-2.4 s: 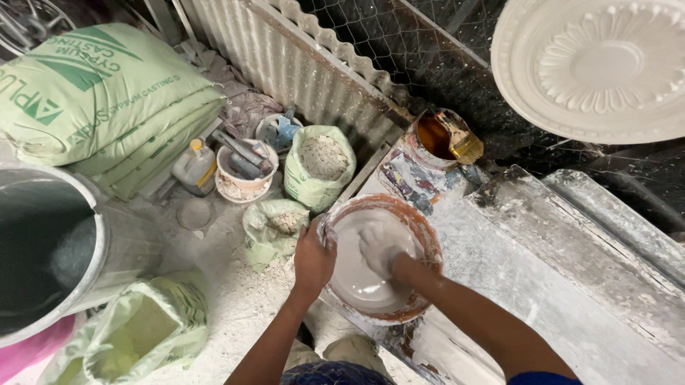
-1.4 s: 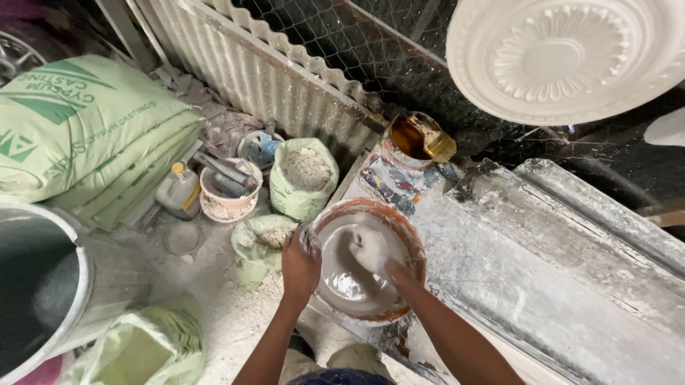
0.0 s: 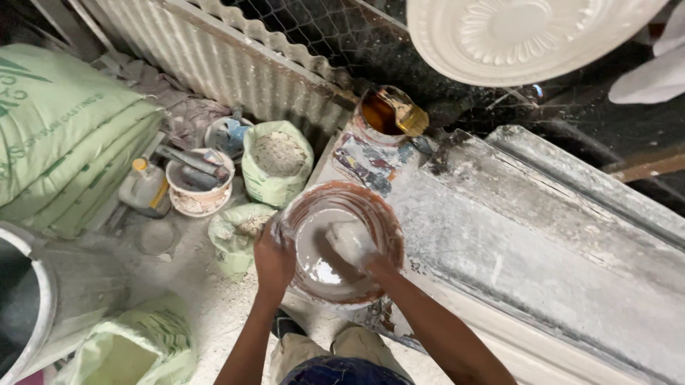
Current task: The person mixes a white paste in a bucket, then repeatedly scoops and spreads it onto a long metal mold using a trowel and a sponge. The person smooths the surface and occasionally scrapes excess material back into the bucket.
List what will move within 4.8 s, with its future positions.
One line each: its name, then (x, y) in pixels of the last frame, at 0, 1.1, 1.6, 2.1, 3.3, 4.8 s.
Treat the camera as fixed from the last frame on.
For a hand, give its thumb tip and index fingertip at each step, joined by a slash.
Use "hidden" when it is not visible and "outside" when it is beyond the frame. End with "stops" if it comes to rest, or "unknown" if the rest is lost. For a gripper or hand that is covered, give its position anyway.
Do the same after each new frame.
orange plaster bucket: (340, 244) (417, 190) stops
gray plastic scoop: hidden (388, 183) (373, 190) (370, 188) (360, 175) (414, 240)
left hand: (285, 235)/(277, 214) (371, 205)/(347, 204) (368, 204)/(358, 206) (355, 195)/(336, 180) (324, 179)/(334, 176) (391, 240)/(384, 223)
right hand: (327, 236)/(329, 241) (450, 246)/(445, 248) (497, 279)/(492, 284) (489, 279)/(483, 280) (496, 297)/(490, 297) (533, 347)/(525, 342)

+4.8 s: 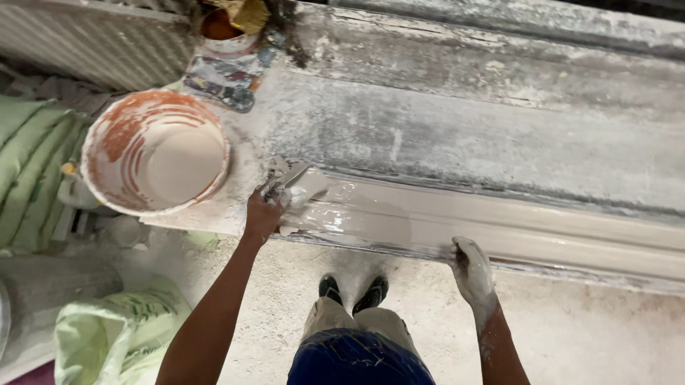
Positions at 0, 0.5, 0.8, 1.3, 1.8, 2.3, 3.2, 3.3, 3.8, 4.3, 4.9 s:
gray plastic scoop: (303, 186) (395, 181) (461, 188) (588, 193) outside outside outside outside outside outside (647, 219)
left hand: (287, 194)/(278, 180) (377, 183)/(368, 164) (440, 186)/(429, 170) (557, 194)/(548, 177) outside outside outside outside outside outside (645, 226)/(627, 212)
right hand: (464, 242)/(456, 240) (513, 267)/(507, 267) (566, 270)/(561, 269) (675, 275)/(663, 271) outside outside outside outside outside outside (668, 202)/(660, 200)

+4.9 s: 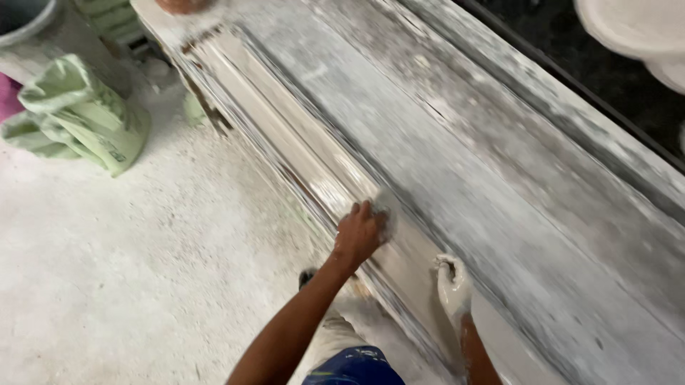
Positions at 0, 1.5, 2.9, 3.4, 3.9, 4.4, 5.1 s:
gray plastic scoop: (380, 217) outside (226, 20) (223, 22) (265, 57) (329, 136) (429, 257)
left hand: (388, 238)/(387, 218) outside (209, 11)/(217, 7) (204, 14)/(210, 4) (250, 48)/(265, 32) (318, 124)/(332, 112) (418, 240)/(433, 223)
right hand: (441, 264)/(438, 257) (306, 119)/(309, 117) (301, 168)/(304, 164) (292, 161)/(295, 157) (284, 197)/(292, 195) (326, 278)/(332, 273) outside/(427, 379)

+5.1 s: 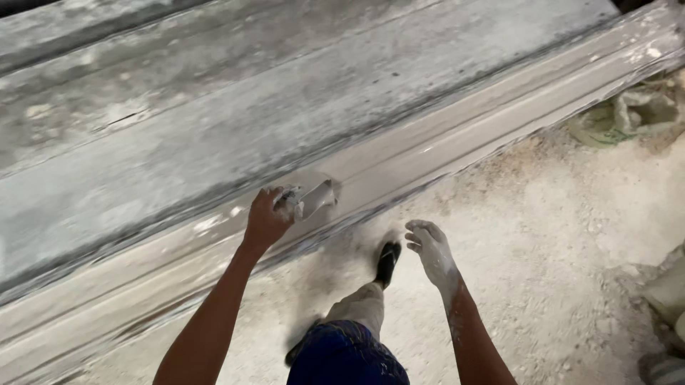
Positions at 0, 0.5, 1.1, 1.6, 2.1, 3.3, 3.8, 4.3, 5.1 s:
gray plastic scoop: (316, 199) (481, 108) (632, 28) (682, 12) (684, 14) (485, 148) (263, 279) outside outside
left hand: (298, 206)/(284, 187) (408, 162)/(401, 140) (514, 108)/(507, 87) (576, 85)/(570, 66) (601, 77)/(603, 61) (402, 173)/(379, 172) (280, 242)/(256, 243) (73, 356)/(27, 362) outside
right hand: (419, 229)/(414, 225) (504, 168)/(496, 168) (551, 126)/(545, 124) (598, 97)/(599, 95) (600, 84)/(595, 75) (439, 121)/(431, 115) (323, 175)/(312, 171) (184, 250)/(175, 245) (75, 283)/(82, 274)

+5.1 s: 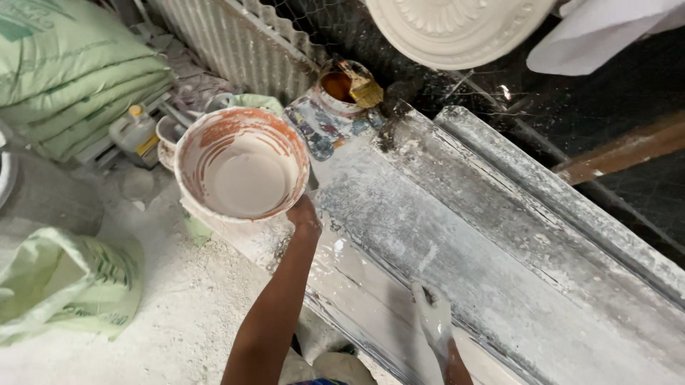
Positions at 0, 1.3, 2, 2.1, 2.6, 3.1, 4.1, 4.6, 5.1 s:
flat orange scraper: (310, 130) (286, 125) (322, 130) (354, 153) (327, 229) (332, 246) (451, 355) outside outside
left hand: (302, 191)/(291, 185) (288, 138)/(284, 143) (324, 132)/(308, 130) (335, 155)/(326, 150) (314, 257)/(304, 235) (346, 264)/(349, 246) (468, 384)/(471, 354) outside outside
right hand: (413, 285)/(411, 278) (432, 291)/(425, 286) (409, 269)/(404, 268) (401, 268)/(399, 265) (341, 277)/(369, 250) (319, 264)/(315, 266) (415, 366)/(415, 360) outside outside

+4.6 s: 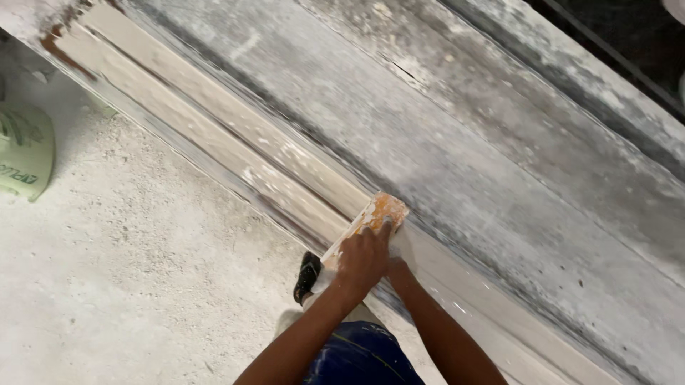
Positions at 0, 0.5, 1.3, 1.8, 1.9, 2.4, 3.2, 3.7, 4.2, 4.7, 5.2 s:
flat orange scraper: (369, 228) (469, 303) outside outside outside outside outside outside outside outside outside
left hand: (385, 251)/(383, 219) (496, 338)/(503, 310) outside outside outside outside outside outside outside outside outside
right hand: (361, 241)/(363, 230) (452, 300)/(453, 282) outside outside outside outside outside outside outside outside outside

